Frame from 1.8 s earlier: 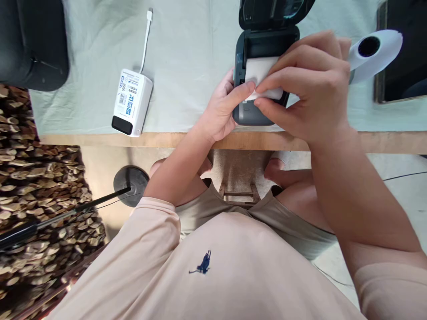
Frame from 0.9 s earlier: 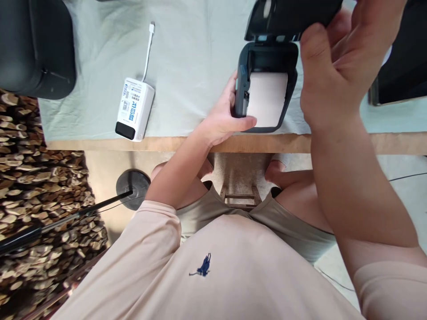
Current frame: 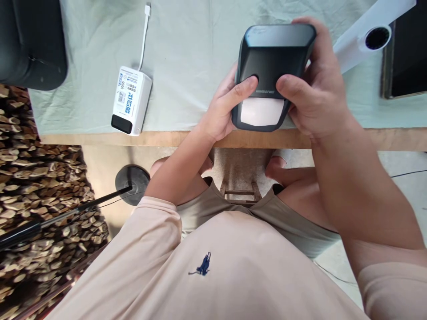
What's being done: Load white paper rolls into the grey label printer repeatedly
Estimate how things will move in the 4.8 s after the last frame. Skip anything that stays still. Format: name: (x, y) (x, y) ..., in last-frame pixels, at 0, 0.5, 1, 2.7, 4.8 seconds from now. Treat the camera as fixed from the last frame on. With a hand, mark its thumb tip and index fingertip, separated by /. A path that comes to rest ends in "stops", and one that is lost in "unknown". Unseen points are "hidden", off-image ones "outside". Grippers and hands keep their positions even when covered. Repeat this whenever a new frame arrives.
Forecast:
white paper roll with small core: (262, 111) (265, 107) (260, 100) hidden (313, 91)
left hand: (258, 71)/(272, 48) (241, 66)/(256, 72) (240, 51)/(259, 76) (248, 68)/(270, 60) (249, 70)/(266, 68)
right hand: (275, 87)/(287, 29) (280, 79)/(291, 25) (270, 85)/outside unknown

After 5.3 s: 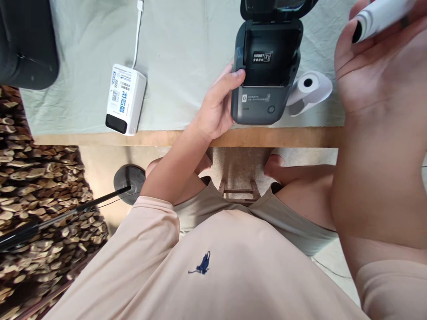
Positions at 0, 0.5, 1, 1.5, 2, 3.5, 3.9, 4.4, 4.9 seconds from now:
white paper roll with wide black core: (382, 16) (309, 24) (273, 65) (264, 74) (271, 82) (257, 107) (254, 108) (272, 77) (270, 76)
left hand: (246, 69)/(263, 64) (246, 70)/(262, 59) (250, 76)/(261, 64) (253, 82)/(255, 68) (256, 98)/(263, 69) (233, 66)/(234, 87) (234, 64)/(236, 85) (250, 81)/(258, 67) (250, 82)/(257, 70)
right hand: (400, 8)/outside (279, 50)/(289, 19) (271, 69)/(269, 64) (289, 61)/(284, 44) (296, 63)/(300, 4) (278, 90)/(281, 17) (271, 94)/(281, 16) unknown

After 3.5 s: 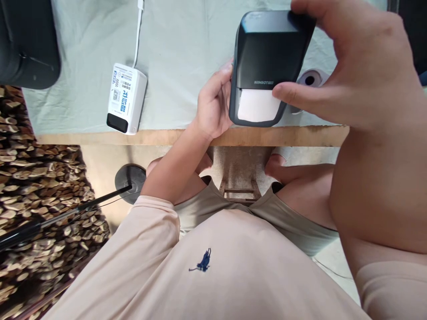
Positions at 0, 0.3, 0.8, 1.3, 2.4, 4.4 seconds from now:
white paper roll with small core: (311, 82) (311, 82) (311, 82) (311, 82) (311, 82) (351, 23)
white paper roll with wide black core: (258, 105) (254, 106) (273, 74) (271, 73) hidden hidden
left hand: (234, 64)/(235, 85) (234, 62)/(237, 83) (251, 79)/(259, 65) (251, 80)/(258, 68) (252, 74)/(261, 63) (253, 73)/(262, 62)

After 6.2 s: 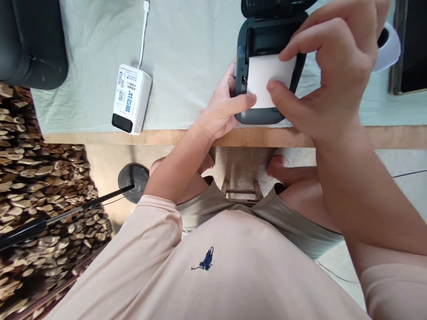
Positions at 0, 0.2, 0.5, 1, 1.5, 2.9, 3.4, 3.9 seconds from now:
grey label printer: (268, 66) (268, 66) (271, 67) (276, 72) (275, 70) (274, 71) (274, 64) (275, 69)
white paper roll with small core: (270, 76) (270, 76) (270, 81) (276, 91) (271, 107) (266, 104) (272, 77) (275, 72)
left hand: (256, 91)/(258, 63) (259, 82)/(260, 62) (263, 90)/(264, 62) (261, 100)/(270, 63) (264, 88)/(265, 66) (241, 68)/(236, 87) (245, 63)/(263, 57) (251, 71)/(264, 63)
right hand: (271, 91)/(279, 59) (255, 107)/(273, 52) (303, 60)/(327, 0) unknown

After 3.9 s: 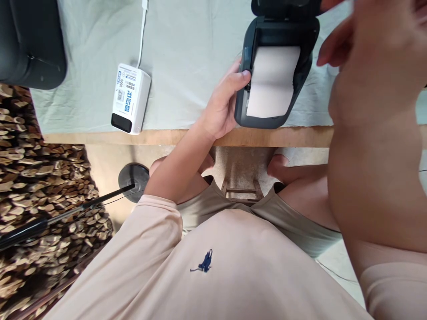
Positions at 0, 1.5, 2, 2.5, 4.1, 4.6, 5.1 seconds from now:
grey label printer: (275, 68) (265, 62) (265, 63) (264, 63) (265, 65) (266, 63) (259, 76)
white paper roll with small core: (275, 71) (327, 88) (325, 86) (322, 83) (306, 86) stops
white paper roll with wide black core: (376, 44) (376, 44) (376, 44) (376, 44) (374, 46) (343, 34) (286, 12)
left hand: (251, 70)/(263, 62) (237, 57)/(263, 54) (232, 57)/(253, 61) (237, 56)/(261, 54) (232, 57)/(250, 68) (230, 57)/(249, 69) (243, 65)/(258, 62)
right hand: outside (303, 95)/(310, 82) unknown

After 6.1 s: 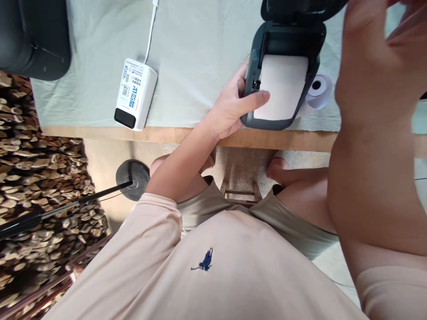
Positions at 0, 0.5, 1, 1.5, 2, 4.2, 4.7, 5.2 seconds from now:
white paper roll with wide black core: (283, 78) (275, 91) (268, 111) (266, 116) (269, 106) hidden (383, 47) (386, 61)
left hand: (270, 89)/(274, 72) (267, 90)/(269, 72) (263, 73)/(273, 62) (251, 84)/(273, 54) (243, 67)/(244, 85) (253, 71)/(275, 52) (255, 70)/(275, 65) (256, 67)/(282, 52)

